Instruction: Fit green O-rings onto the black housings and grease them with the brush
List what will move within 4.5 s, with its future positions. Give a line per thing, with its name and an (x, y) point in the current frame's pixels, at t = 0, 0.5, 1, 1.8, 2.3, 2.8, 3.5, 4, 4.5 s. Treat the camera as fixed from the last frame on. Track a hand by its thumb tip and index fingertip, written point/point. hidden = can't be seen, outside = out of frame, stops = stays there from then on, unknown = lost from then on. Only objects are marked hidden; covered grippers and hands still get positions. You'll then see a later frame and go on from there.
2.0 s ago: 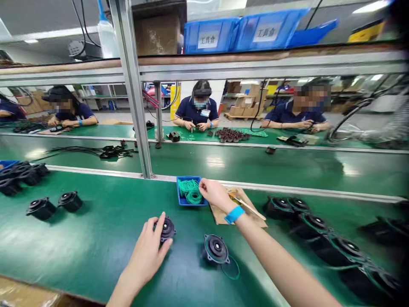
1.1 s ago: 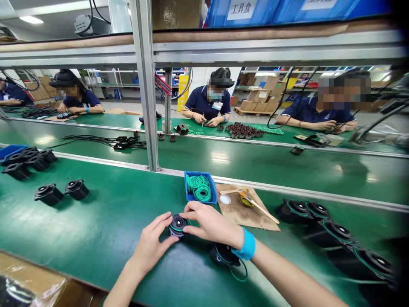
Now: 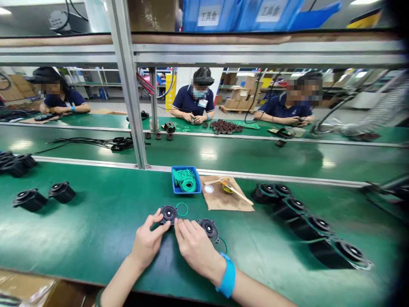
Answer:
black cylindrical housing: (168, 216) (170, 217) (165, 218) (217, 228) (297, 233) (299, 212) stops
black cylindrical housing: (208, 230) (202, 229) (196, 230) (237, 239) (335, 258) (331, 253) (318, 231) stops
green O-ring: (221, 246) (221, 246) (221, 246) (270, 233) (341, 262) (357, 274) hidden hidden (217, 242)
green O-ring: (182, 209) (182, 209) (187, 208) (269, 231) (344, 260) (360, 273) hidden hidden (217, 243)
green O-ring: (168, 215) (170, 216) hidden hidden hidden (297, 211) stops
left hand: (160, 227)/(170, 226) (169, 226)/(176, 205) (172, 236)/(176, 207) (222, 246)/(229, 222) (291, 252)/(320, 222) (266, 219)/(287, 180) (255, 203)/(274, 179) (90, 189)/(72, 169) unknown
right hand: (179, 234)/(172, 226) (199, 240)/(198, 212) (192, 210)/(192, 212) (261, 237)/(257, 226) (323, 265)/(332, 251) (297, 255)/(372, 266) (319, 263)/(347, 254) unknown

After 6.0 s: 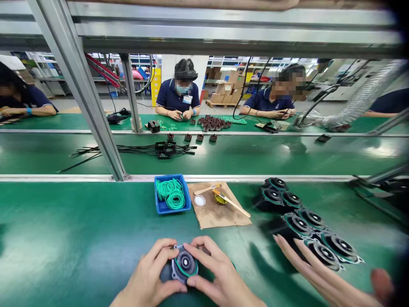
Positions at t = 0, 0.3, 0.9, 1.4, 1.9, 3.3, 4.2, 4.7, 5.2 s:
black cylindrical housing: (185, 265) (187, 265) (187, 263) (183, 263) (164, 243) (166, 241) (182, 239) (179, 237) (182, 242)
green O-ring: (185, 267) (187, 267) hidden hidden (159, 233) (163, 225) (180, 223) (176, 224) (181, 228)
green O-ring: hidden hidden (232, 277) (219, 271) (192, 251) stops
wooden-handled grease brush: (205, 190) (205, 190) (205, 190) (205, 190) (205, 190) (232, 191) (245, 194) (238, 194) (261, 190)
left hand: (187, 290)/(179, 257) (182, 282)/(180, 265) (175, 279)/(189, 282) (184, 280)/(182, 239) (164, 249)/(156, 217) (155, 232)/(165, 223) (187, 235)/(183, 220) (184, 233)/(173, 216) (184, 238)/(179, 222)
right hand: (188, 276)/(183, 248) (200, 279)/(196, 269) (207, 294)/(190, 284) (221, 255)/(220, 261) (216, 217)/(214, 223) (234, 185)/(235, 189) (249, 187)/(248, 191) (243, 187)/(243, 191) (267, 184)/(265, 190)

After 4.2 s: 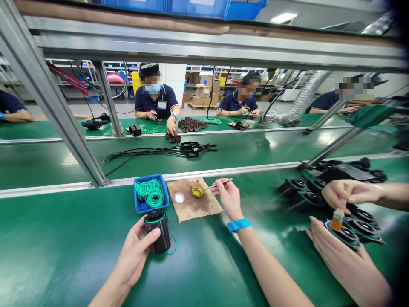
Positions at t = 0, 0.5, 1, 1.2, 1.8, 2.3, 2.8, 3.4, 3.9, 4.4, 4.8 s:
black cylindrical housing: (157, 232) (156, 232) (159, 236) (160, 238) (164, 242) (164, 243) (166, 245) (167, 255) (168, 264) (163, 239) (160, 239)
green O-ring: (155, 218) (153, 221) (158, 223) (159, 225) (162, 231) (163, 232) (165, 236) (167, 246) (168, 265) (167, 235) (164, 234)
wooden-handled grease brush: (215, 186) (211, 187) (225, 181) (212, 190) (186, 212) (187, 213) (190, 214) (193, 217) (191, 222) (193, 219) (191, 232)
left hand: (160, 227)/(160, 216) (159, 227)/(152, 214) (159, 232)/(157, 219) (162, 235)/(160, 221) (167, 246)/(163, 223) (166, 246)/(163, 223) (164, 251)/(162, 226) (157, 257)/(167, 233) (152, 276)/(171, 249) (168, 255)/(162, 223) (170, 252)/(157, 230)
right hand: (216, 179)/(217, 183) (211, 180)/(213, 184) (228, 175)/(228, 180) (217, 185)/(215, 187) (190, 203)/(190, 209) (190, 203)/(191, 209) (192, 203)/(194, 210) (193, 205)/(194, 211) (190, 208)/(191, 213) (198, 210)/(195, 214) (190, 232)/(185, 231)

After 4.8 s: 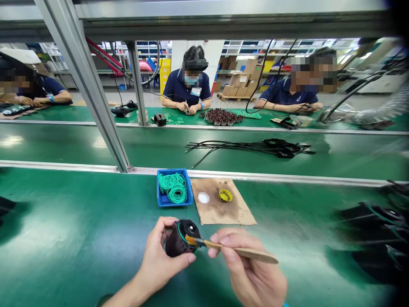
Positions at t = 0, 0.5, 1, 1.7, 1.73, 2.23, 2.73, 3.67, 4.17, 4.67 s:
black cylindrical housing: (182, 239) (183, 238) (181, 239) (185, 246) (185, 246) (189, 248) (184, 243) (254, 266) (243, 236) (217, 141)
green O-ring: (187, 235) (187, 234) (189, 236) (194, 244) (194, 244) (196, 249) (184, 242) (260, 267) (246, 235) (219, 137)
wooden-handled grease brush: (230, 250) (233, 257) (232, 235) (207, 228) (208, 227) (212, 217) (263, 228) outside hidden hidden
left hand: (193, 257)/(179, 229) (192, 257)/(178, 228) (193, 257)/(182, 231) (189, 257)/(186, 235) (188, 257)/(186, 235) (181, 252)/(190, 239) (189, 257)/(176, 231) (258, 288)/(242, 234) (254, 254)/(239, 219) (229, 150)/(212, 138)
right hand: (226, 246)/(221, 245) (232, 257)/(224, 257) (231, 235)/(225, 232) (201, 226)/(201, 234) (201, 225)/(201, 232) (206, 212)/(208, 218) (268, 209)/(262, 218) unknown

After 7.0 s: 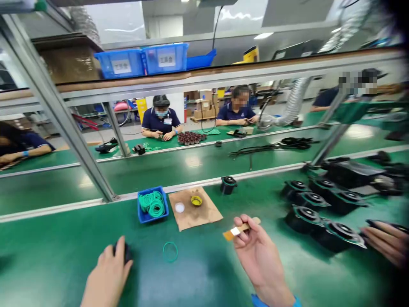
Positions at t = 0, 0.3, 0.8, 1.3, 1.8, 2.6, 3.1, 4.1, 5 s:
black cylindrical housing: (123, 253) (139, 257) (139, 257) (140, 256) (143, 257) (144, 255) (149, 249) (152, 256) (152, 261)
green O-ring: (170, 252) (170, 250) (153, 250) (132, 250) (135, 252) (140, 244) (143, 240) (145, 241) (146, 242)
wooden-handled grease brush: (242, 228) (229, 231) (201, 224) (150, 232) (155, 236) (154, 242) (177, 217) (172, 222) (170, 227)
left hand: (121, 257)/(121, 239) (169, 261)/(173, 262) (171, 266)/(174, 271) (129, 259)/(135, 256) (136, 267)/(135, 260) (138, 274)/(140, 267) (152, 251)/(143, 232) (147, 255)/(146, 237) (143, 261)/(154, 239)
right hand: (248, 220)/(247, 221) (235, 222)/(235, 223) (200, 227)/(193, 226) (140, 258)/(139, 248) (146, 258)/(145, 253) (153, 256)/(144, 259) (182, 211)/(182, 223) (176, 208)/(178, 220) (173, 213)/(175, 226)

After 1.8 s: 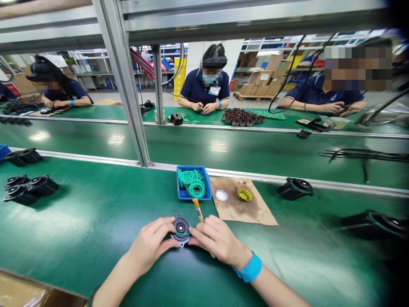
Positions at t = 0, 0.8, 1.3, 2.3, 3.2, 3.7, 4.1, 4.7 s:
black cylindrical housing: (181, 231) (181, 229) (187, 226) (195, 237) (197, 244) (206, 238) (205, 238) (203, 235)
green O-ring: (181, 229) (185, 223) (188, 219) (199, 227) (202, 230) (212, 225) stops
wooden-handled grease brush: (201, 219) (201, 225) (254, 216) (244, 220) (239, 224) (255, 224) (253, 222) (247, 221)
left hand: (179, 242)/(177, 234) (178, 247)/(181, 243) (196, 233)/(184, 209) (201, 242)/(191, 216) (199, 249)/(201, 223) (213, 248)/(211, 219) (217, 251)/(213, 226) (212, 243)/(209, 225)
right hand: (191, 238)/(189, 232) (201, 241)/(188, 238) (272, 215)/(258, 225) (258, 206)/(252, 220) (248, 209)/(245, 225) (267, 213)/(261, 230) (263, 211)/(258, 228) (263, 208)/(255, 223)

